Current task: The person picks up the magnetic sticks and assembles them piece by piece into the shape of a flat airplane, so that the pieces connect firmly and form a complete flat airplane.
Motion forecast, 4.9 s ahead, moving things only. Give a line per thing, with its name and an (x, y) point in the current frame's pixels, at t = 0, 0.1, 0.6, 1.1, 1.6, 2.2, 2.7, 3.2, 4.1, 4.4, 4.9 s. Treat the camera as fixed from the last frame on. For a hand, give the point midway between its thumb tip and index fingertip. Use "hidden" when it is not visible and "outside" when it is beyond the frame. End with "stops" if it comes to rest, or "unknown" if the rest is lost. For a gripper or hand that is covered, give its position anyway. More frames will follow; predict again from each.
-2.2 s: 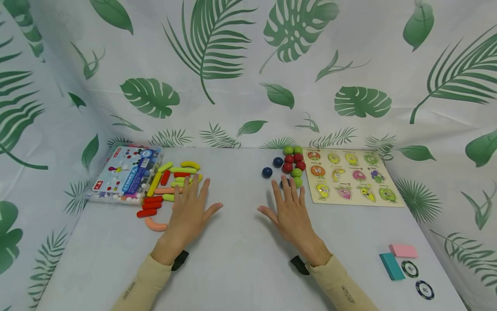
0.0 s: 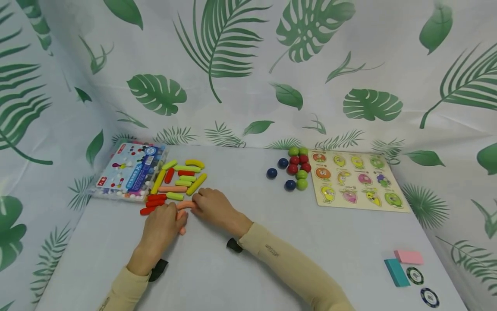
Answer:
curved pink magnetic stick: (186, 205) (187, 204) (208, 201) (202, 204) stops
curved pink magnetic stick: (182, 225) (182, 226) (197, 228) stops
short red magnetic stick: (147, 211) (147, 211) (147, 211) (147, 211) (147, 211) (147, 211) (147, 211) (148, 210) (150, 209) (153, 209) (210, 201)
left hand: (190, 217) (190, 217) (201, 218) (202, 218) (206, 218) (203, 216) (204, 217) (185, 208) (155, 211) (159, 211) (215, 204)
right hand: (203, 206) (206, 204) (225, 200) (218, 202) (218, 202) (215, 203) (215, 203) (216, 203) (231, 201) (236, 200) (251, 199)

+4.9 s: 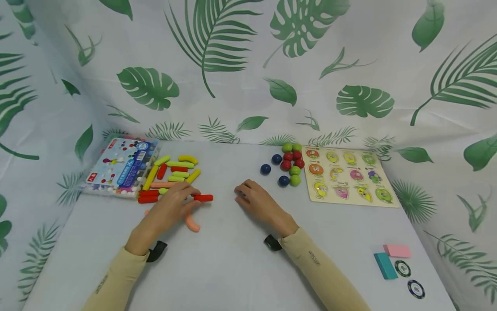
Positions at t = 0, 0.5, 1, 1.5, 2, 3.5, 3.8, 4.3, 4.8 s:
short red magnetic stick: (203, 198) (233, 208) (232, 209) (232, 209) (222, 199) (217, 199) stops
short red magnetic stick: (148, 200) (148, 200) (148, 200) (148, 200) (148, 200) (151, 199) (153, 201) (171, 198) (228, 212)
left hand: (208, 201) (238, 209) (222, 200) (211, 202) (211, 201) (161, 198) (162, 202) (186, 198) (237, 213)
right hand: (244, 195) (256, 194) (254, 198) (243, 210) (233, 201) (238, 199) (243, 200) (247, 199) (255, 199)

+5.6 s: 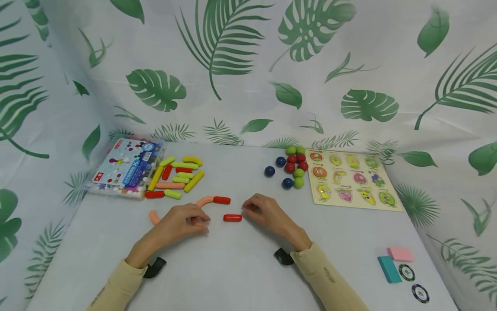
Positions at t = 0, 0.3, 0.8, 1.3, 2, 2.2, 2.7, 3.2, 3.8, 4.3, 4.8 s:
short red magnetic stick: (232, 218) (232, 218) (229, 223) (222, 225) (223, 225) (226, 222) (231, 215) (231, 217) (225, 227) stops
right hand: (251, 211) (244, 218) (241, 224) (234, 227) (236, 227) (238, 224) (241, 216) (237, 221) (232, 228) stops

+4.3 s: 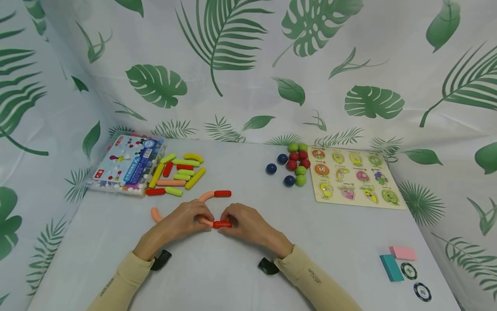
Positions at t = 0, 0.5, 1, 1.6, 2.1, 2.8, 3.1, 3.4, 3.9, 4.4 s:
dark blue magnetic ball: (289, 181) (289, 181) (289, 181) (291, 180) (290, 182) (243, 194) (238, 196) stops
left hand: (221, 225) (222, 226) (217, 213) (225, 195) (229, 196) (229, 196) (229, 197) (229, 197) (225, 198) (225, 215)
right hand: (230, 226) (231, 226) (263, 195) (296, 177) (295, 181) (251, 193) (245, 196) (244, 197) (276, 170) (278, 168)

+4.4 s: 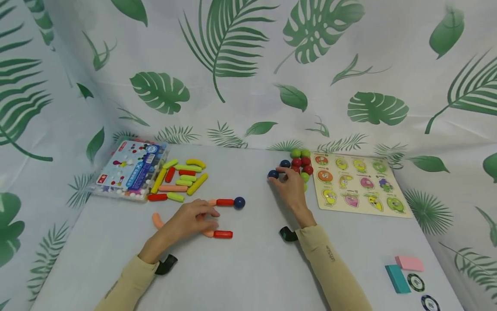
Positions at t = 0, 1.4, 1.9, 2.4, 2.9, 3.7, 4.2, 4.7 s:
dark blue magnetic ball: (273, 175) (241, 234) (239, 233) (237, 238) stops
left hand: (226, 221) (235, 234) (234, 234) (234, 234) (232, 238) (224, 229) (188, 197) (198, 199)
right hand: (281, 174) (250, 234) (248, 234) (259, 206) (252, 202) (251, 206) (256, 206) (263, 203)

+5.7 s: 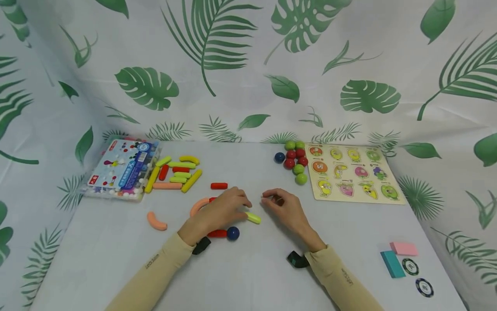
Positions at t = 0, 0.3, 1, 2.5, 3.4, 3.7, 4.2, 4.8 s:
dark blue magnetic ball: (280, 157) (280, 157) (280, 157) (280, 157) (273, 154) (271, 151) (261, 160) (239, 174)
short lime-green magnetic stick: (253, 219) (251, 218) (240, 186) (233, 191) stops
left hand: (257, 212) (237, 202) stops
right hand: (271, 198) (260, 211) (249, 188) (263, 175) (284, 155) (277, 150) (268, 158) (247, 173)

